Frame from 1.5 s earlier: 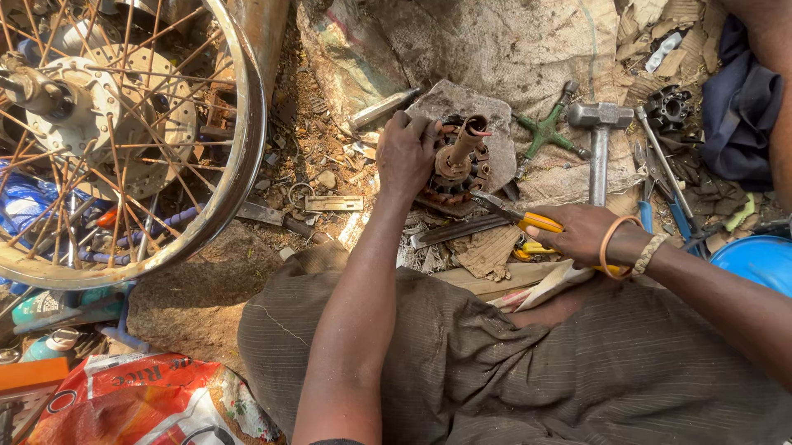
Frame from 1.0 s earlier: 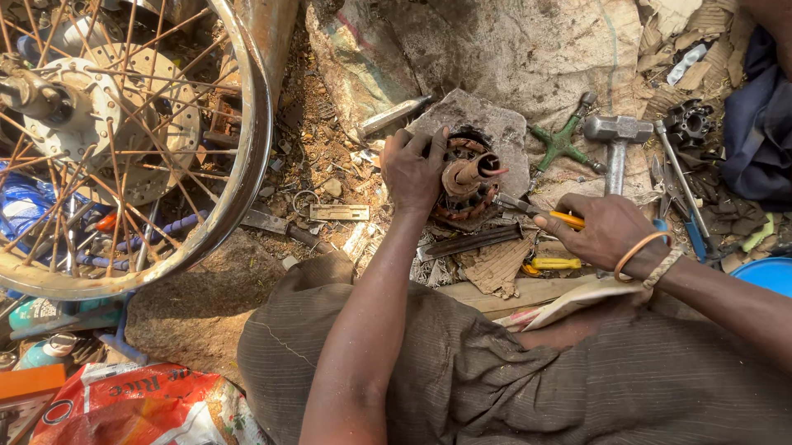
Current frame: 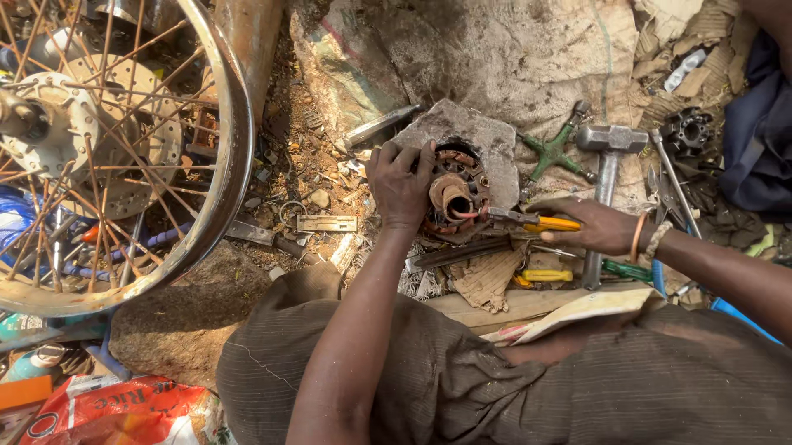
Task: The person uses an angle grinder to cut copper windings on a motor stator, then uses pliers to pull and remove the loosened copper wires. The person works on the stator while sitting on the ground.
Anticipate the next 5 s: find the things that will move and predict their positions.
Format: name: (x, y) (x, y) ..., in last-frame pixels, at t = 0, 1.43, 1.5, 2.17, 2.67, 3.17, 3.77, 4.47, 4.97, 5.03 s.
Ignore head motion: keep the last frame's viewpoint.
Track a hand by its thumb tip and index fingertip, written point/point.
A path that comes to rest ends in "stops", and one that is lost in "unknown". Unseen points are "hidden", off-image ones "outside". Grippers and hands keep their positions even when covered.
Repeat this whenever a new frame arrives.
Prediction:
yellow-handled pliers: (535, 221) (544, 244) (558, 255) (466, 399) (500, 391) (520, 328) (541, 262) (526, 222) (529, 220) (535, 218)
motor stator with rusty shaft: (452, 193) (450, 196) (447, 197) (438, 211) (438, 211) (438, 211) (448, 198) (446, 189) stops
small clump of copper wire: hidden (491, 216) (506, 218) outside outside hidden hidden hidden hidden hidden
left hand: (433, 145)/(419, 162) (419, 142)/(409, 159) (401, 147)/(400, 169) outside/(370, 412) outside outside (432, 169)/(417, 142) (424, 148)/(412, 156) stops
right hand: (535, 238)/(533, 208) (561, 273)/(569, 239) (558, 290)/(567, 252) (480, 441)/(481, 402) (514, 422)/(487, 383) unknown

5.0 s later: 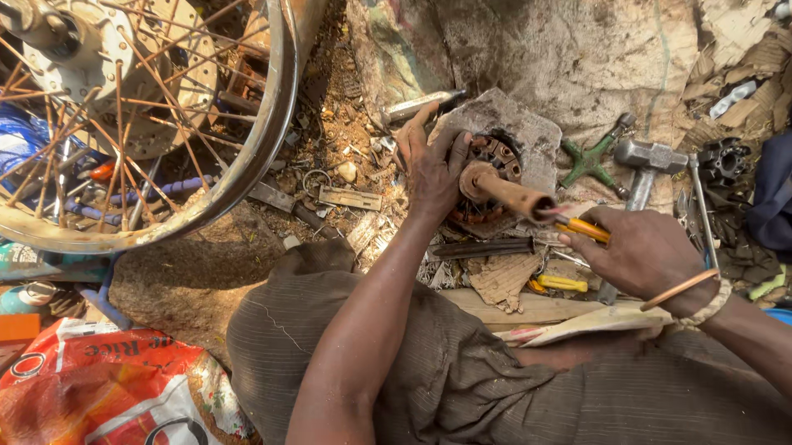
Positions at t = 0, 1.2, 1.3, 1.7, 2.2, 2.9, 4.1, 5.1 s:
yellow-handled pliers: (569, 224) (549, 243) (543, 234) (567, 227) (541, 278) (562, 245) (577, 221) (561, 229)
left hand: (470, 137)/(462, 139) (464, 133)/(457, 138) (466, 135)/(458, 140) (468, 139)/(463, 139) (509, 231)/(501, 237) (444, 166)/(436, 163) (484, 143)/(469, 144) (485, 145)/(470, 143)
right hand: (569, 240)/(590, 233) (551, 227)/(542, 255) (552, 244)/(532, 261) (588, 242)/(572, 216) (554, 314)/(562, 284) (575, 272)/(571, 235) (571, 218)/(593, 212) (549, 242)/(571, 213)

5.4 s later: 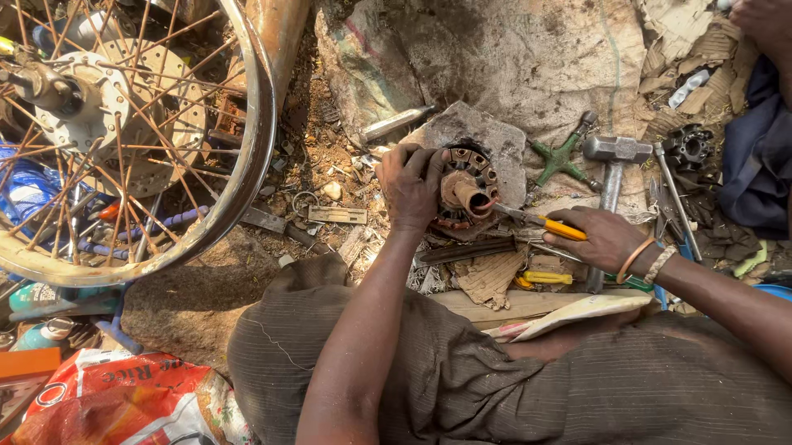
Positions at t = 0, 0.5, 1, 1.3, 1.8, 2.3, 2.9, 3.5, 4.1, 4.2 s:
yellow-handled pliers: (544, 222) (538, 238) (545, 205) (548, 198) (546, 212) (537, 232) (558, 281) (535, 303) (560, 252) (545, 255)
left hand: (449, 154)/(436, 156) (447, 154)/(435, 154) (446, 153)/(434, 156) (445, 154)/(435, 157) (447, 153)/(437, 156) (444, 151)/(434, 152) (409, 201)/(418, 191) outside (337, 413)/(326, 412) (390, 280)/(377, 282)
right hand: (545, 239)/(549, 223) (542, 265)/(549, 249) (576, 223)/(548, 179) (572, 212)/(543, 176) (555, 229)/(571, 206) (525, 247)/(539, 264) (557, 314)/(579, 308) (548, 350)/(547, 328) (567, 275)/(574, 244) (553, 278)/(558, 248)

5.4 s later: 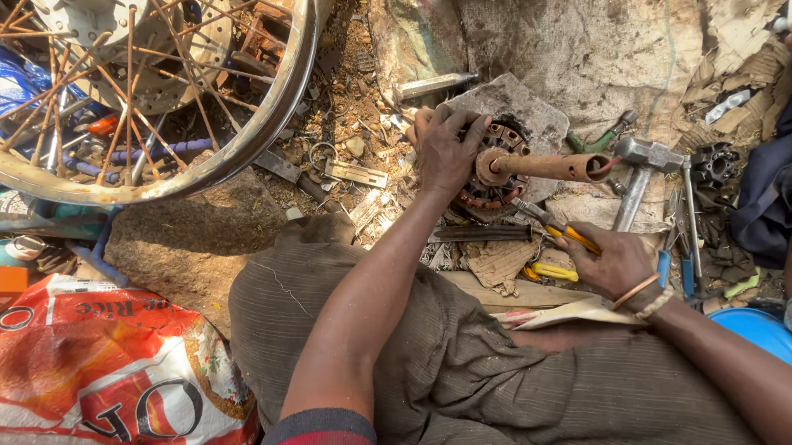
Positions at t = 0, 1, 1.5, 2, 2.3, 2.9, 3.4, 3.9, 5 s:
yellow-handled pliers: (557, 229) (562, 219) (558, 220) (570, 218) (575, 203) (574, 202) (613, 223) (572, 249) (563, 206)
left hand: (492, 122)/(477, 127) (478, 122)/(465, 126) (476, 121)/(463, 118) (476, 123)/(461, 132) (476, 122)/(460, 133) (477, 123)/(464, 134) (467, 122)/(455, 134) (435, 136)/(443, 151) (474, 123)/(458, 134)
right hand: (567, 239)/(573, 226) (541, 226)/(570, 217) (531, 220)/(561, 199) (574, 241)/(591, 218) (588, 228)/(603, 183) (568, 225)/(589, 219) (605, 241)/(619, 242) (589, 272)/(583, 246) (569, 190)/(593, 181)

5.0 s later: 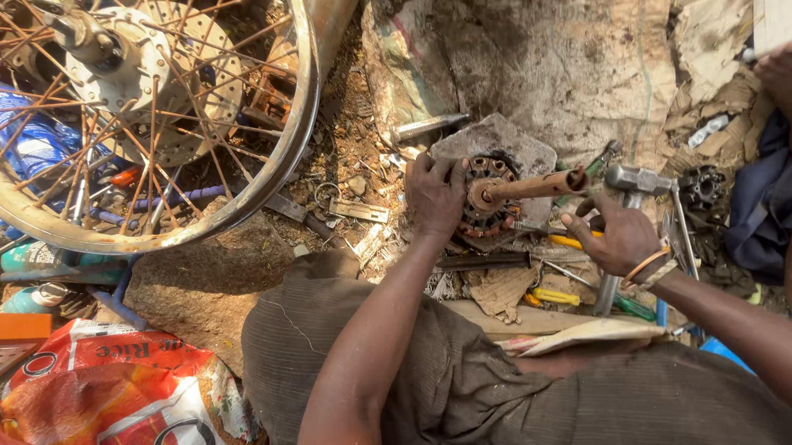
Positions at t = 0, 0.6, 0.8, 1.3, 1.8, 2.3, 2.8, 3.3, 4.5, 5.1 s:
yellow-handled pliers: (557, 234) (547, 247) (550, 247) (556, 247) (551, 252) (560, 238) (589, 278) (528, 281) (547, 255) (560, 242)
motor stator with rusty shaft: (484, 197) (485, 198) (483, 197) (485, 196) (484, 196) (484, 199) (483, 202) (474, 209) (484, 200) (483, 198)
left hand: (467, 160)/(453, 170) (460, 164)/(445, 167) (462, 163)/(451, 171) (464, 164)/(452, 169) (465, 163)/(452, 166) (468, 164)/(456, 169) (461, 160)/(454, 163) (490, 213)/(486, 216) (469, 162)/(456, 167) (462, 162)/(451, 169)
right hand: (561, 218)/(584, 208) (549, 221)/(563, 230) (555, 245)/(581, 250) (557, 254)/(553, 255) (540, 272)/(540, 279) (582, 244)/(584, 231) (577, 297)/(593, 293) (524, 305)/(535, 283) (548, 262)/(563, 252) (547, 244)/(575, 236)

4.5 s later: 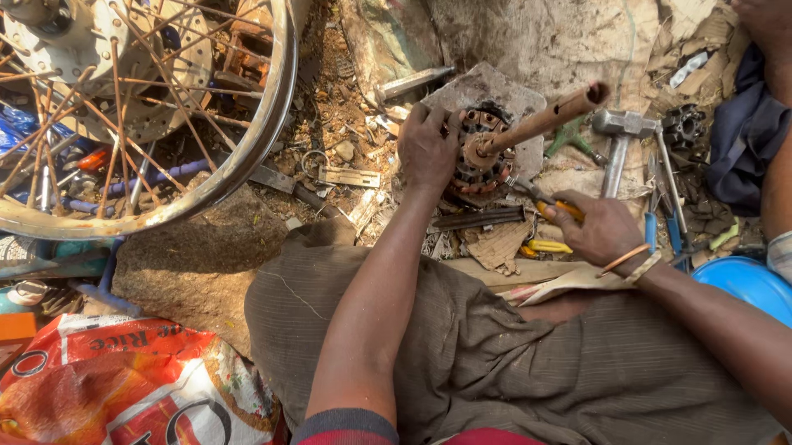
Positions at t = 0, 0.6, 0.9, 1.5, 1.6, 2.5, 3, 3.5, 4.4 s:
yellow-handled pliers: (544, 201) (556, 188) (556, 182) (557, 191) (555, 197) (559, 158) (562, 186) (553, 186) (556, 225)
left hand: (461, 114)/(446, 122) (453, 115)/(441, 124) (457, 110)/(444, 119) (456, 114)/(443, 127) (457, 116)/(443, 131) (456, 112)/(443, 127) (456, 113)/(444, 127) (455, 113)/(443, 128) (448, 113)/(429, 121)
right hand: (547, 207)/(560, 198) (545, 190)/(569, 181) (525, 191)/(556, 160) (526, 216)/(529, 180) (531, 222)/(534, 187) (569, 172)/(551, 134) (562, 212)/(587, 206) (545, 216)/(561, 217) (565, 243)/(566, 219)

